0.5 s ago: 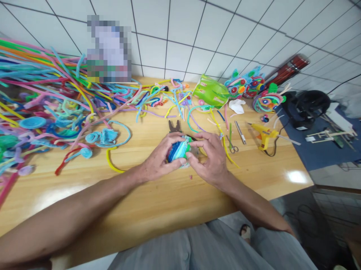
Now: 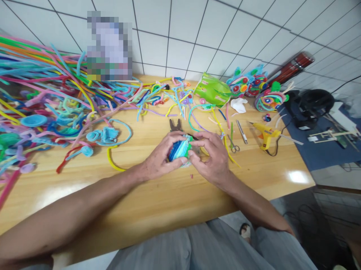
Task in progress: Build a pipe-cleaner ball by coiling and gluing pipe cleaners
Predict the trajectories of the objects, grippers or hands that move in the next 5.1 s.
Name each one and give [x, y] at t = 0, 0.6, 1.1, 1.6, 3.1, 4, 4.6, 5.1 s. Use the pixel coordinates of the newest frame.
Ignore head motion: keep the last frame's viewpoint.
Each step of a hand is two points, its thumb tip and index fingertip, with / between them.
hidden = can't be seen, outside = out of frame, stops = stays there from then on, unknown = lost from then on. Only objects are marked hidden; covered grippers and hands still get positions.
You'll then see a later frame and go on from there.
blue and green pipe-cleaner ball: [181, 150] [181, 151] [181, 151] [182, 152] [188, 157] stops
yellow hot glue gun: [269, 134] [269, 134] [269, 134] [269, 134] [267, 134] [228, 151] [222, 153] [223, 154]
left hand: [186, 162]/[188, 140] [186, 157]/[188, 141] [186, 157]/[188, 142] [184, 158]/[188, 144] [178, 160]/[187, 157] [183, 164]/[191, 158] stops
right hand: [191, 150]/[190, 146] [191, 151]/[190, 148] [191, 155]/[189, 148] [191, 157]/[188, 150] [261, 134]/[264, 134] [223, 159]/[219, 158] [218, 159]/[214, 160] [219, 160]/[214, 160]

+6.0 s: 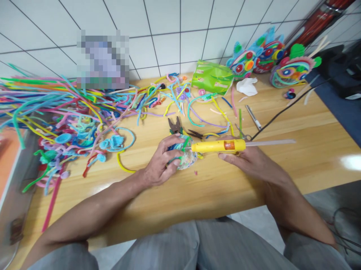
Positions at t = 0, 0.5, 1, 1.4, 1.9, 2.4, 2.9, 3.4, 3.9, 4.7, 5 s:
yellow hot glue gun: [221, 147] [220, 147] [221, 146] [218, 147] [241, 134] [295, 112] [291, 114] stops
small metal scissors: [244, 136] [244, 136] [244, 136] [244, 136] [244, 136] [244, 136] [244, 133] [258, 124] [202, 157] [198, 157] [197, 157]
right hand: [218, 153]/[215, 154] [217, 154]/[216, 155] [219, 153]/[216, 154] [217, 153]/[214, 152] [233, 142]/[230, 142] [284, 117]/[284, 119] [244, 132]/[244, 133] [261, 122]/[260, 123] [200, 156]/[195, 156] [200, 156]/[192, 158] [199, 156]/[192, 158]

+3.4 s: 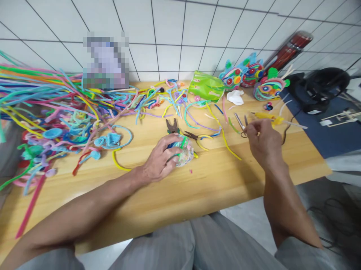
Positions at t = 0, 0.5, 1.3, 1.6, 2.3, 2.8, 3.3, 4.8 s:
small metal scissors: [245, 127] [201, 151] [197, 152] stops
right hand: [247, 127]/[247, 127] [197, 154]/[193, 153] [197, 153]/[191, 155] [196, 154]/[190, 155] [196, 154]/[190, 156] [194, 154]/[190, 156] [195, 154]/[190, 156] [195, 153]/[191, 153]

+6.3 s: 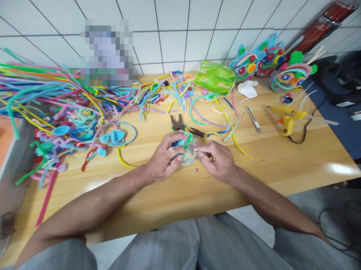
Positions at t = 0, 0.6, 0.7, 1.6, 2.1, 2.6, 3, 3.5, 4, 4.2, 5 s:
small metal scissors: [202, 152] [206, 149] [206, 149] [197, 158] [199, 159] [195, 160] [194, 162] [195, 162] [196, 170] [214, 145] [236, 130]
left hand: [182, 158]/[187, 154] [182, 158]/[187, 154] [182, 158]/[188, 154] [182, 156]/[183, 147] [183, 160]/[184, 147] [183, 160]/[184, 147] [184, 159]/[184, 147] [182, 157]/[183, 147] [184, 151]/[181, 142] [183, 153]/[180, 143] [183, 156]/[179, 143]
right hand: [201, 152]/[196, 153] [204, 149]/[199, 148] [204, 149]/[199, 149] [198, 157]/[193, 160] [198, 158]/[191, 160] [197, 160]/[191, 163] [196, 162]/[188, 164] [196, 162]/[188, 165] [197, 166]/[192, 170] [212, 147]/[208, 141] [196, 148]/[192, 144]

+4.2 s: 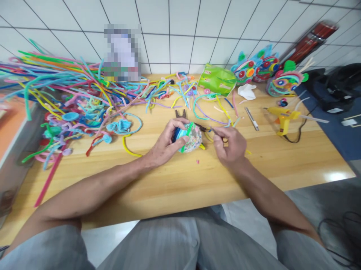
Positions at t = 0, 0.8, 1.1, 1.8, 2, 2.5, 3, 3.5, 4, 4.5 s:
small metal scissors: [217, 133] [238, 123] stops
left hand: [188, 139]/[185, 131] [187, 142]/[184, 130] [187, 142]/[185, 130] [188, 143]/[187, 130] [189, 145]/[189, 130] [190, 147]/[191, 134] [188, 145]/[190, 130] [189, 143]/[189, 130] [189, 143]/[191, 131] [188, 145]/[192, 137]
right hand: [214, 137]/[211, 130] [200, 135]/[197, 130] [194, 141]/[189, 131] [193, 143]/[188, 132] [194, 144]/[190, 134] [196, 144]/[193, 136] stops

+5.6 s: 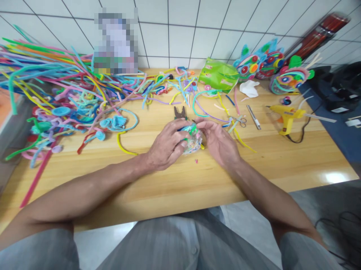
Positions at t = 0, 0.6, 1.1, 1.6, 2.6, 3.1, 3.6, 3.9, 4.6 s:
blue and green pipe-cleaner ball: [190, 139] [189, 139] [188, 139] [186, 138] [185, 136] [185, 136] [183, 135] [184, 136] [184, 132]
left hand: [185, 144]/[193, 138] [185, 144]/[191, 139] [185, 143]/[191, 138] [186, 142]/[186, 131] [183, 137]/[181, 124] [183, 141]/[183, 126] [185, 138]/[185, 125] [185, 138]/[186, 125] [186, 132]/[188, 119]
right hand: [217, 124]/[199, 128] [204, 133]/[208, 130] [197, 141]/[196, 132] [187, 151]/[196, 125] [180, 153]/[193, 118] [182, 155]/[190, 124] [186, 153]/[189, 124] [191, 151]/[196, 127] [212, 125]/[211, 135]

